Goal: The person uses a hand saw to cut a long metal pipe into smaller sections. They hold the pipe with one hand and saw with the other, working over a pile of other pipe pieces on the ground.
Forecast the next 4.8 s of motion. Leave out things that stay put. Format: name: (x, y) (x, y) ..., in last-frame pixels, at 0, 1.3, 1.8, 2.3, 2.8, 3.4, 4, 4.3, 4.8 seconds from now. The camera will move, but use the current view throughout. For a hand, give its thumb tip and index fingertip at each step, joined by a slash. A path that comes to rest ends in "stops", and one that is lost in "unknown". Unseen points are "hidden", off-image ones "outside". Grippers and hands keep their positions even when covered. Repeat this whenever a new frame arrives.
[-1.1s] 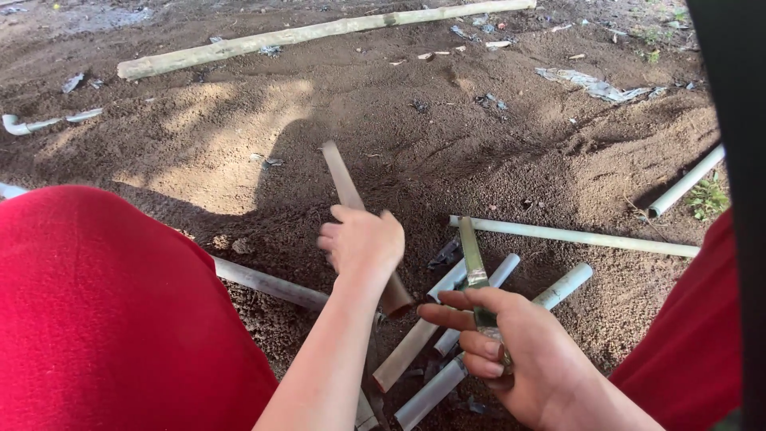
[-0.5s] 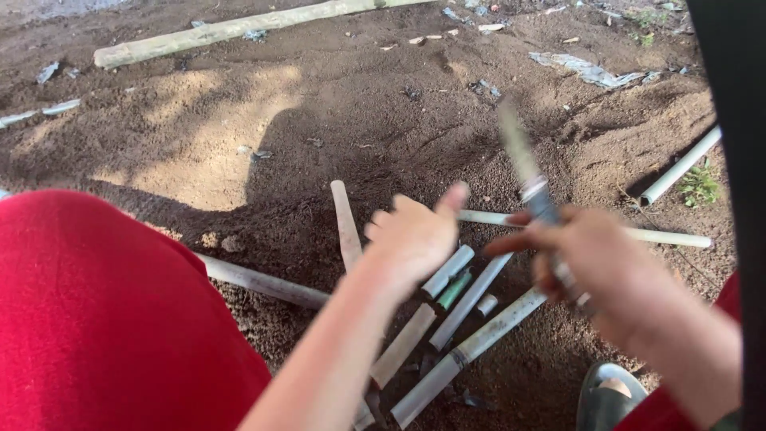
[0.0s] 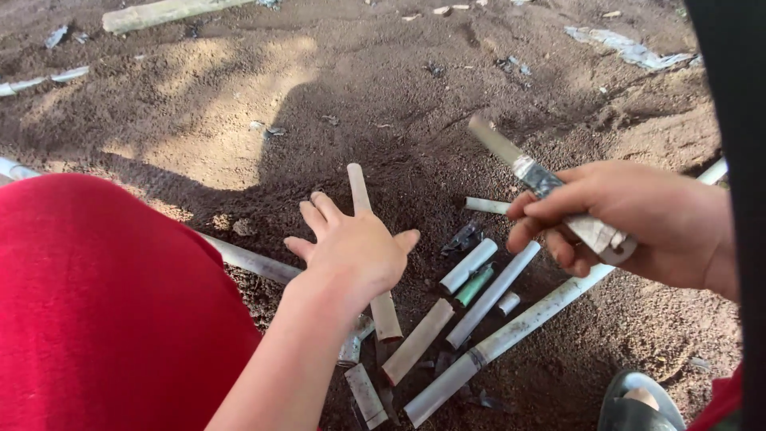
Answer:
long gray pipe with dark end: (233, 255) (136, 231) (157, 223) (137, 252) (187, 328) (197, 334) (199, 331) (196, 322) (122, 317)
small hand saw with taped handle: (545, 182) (407, 273) (360, 328) stops
beige tapered pipe piece: (371, 251) (371, 251) (387, 236) (345, 253) stops
left hand: (407, 235)/(343, 209) (314, 281)/(310, 284) (349, 255)/(359, 242) (174, 230)/(207, 249) (276, 277)/(280, 285) (293, 279)/(299, 293) (298, 272)/(306, 298) (291, 267)/(298, 287) (192, 272)/(208, 283)
right hand: (535, 206)/(515, 221) (448, 283)/(462, 303) (387, 241)/(397, 238) (407, 342)/(392, 284) (467, 314)/(460, 298) (481, 304)/(478, 306) (488, 293)/(481, 280) (476, 276)/(474, 270) (397, 280)/(403, 285)

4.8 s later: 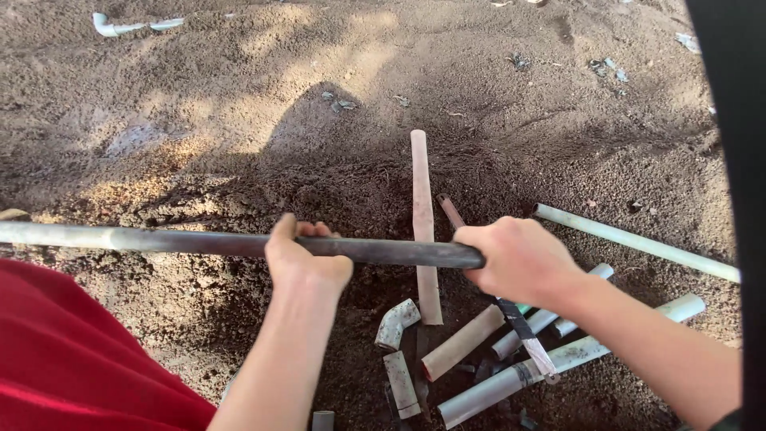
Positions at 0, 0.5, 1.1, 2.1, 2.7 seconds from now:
long gray pipe with dark end: (227, 244) (227, 236) (168, 251) (169, 255) (199, 246)
left hand: (277, 219)/(291, 231) (250, 247)/(299, 225) (152, 260)/(188, 236) (171, 257)/(205, 238) (219, 233)/(222, 233)
right hand: (470, 263)/(477, 269) (484, 255)/(498, 252) (386, 287)/(388, 281) (406, 270)/(414, 265) (441, 259)/(450, 227)

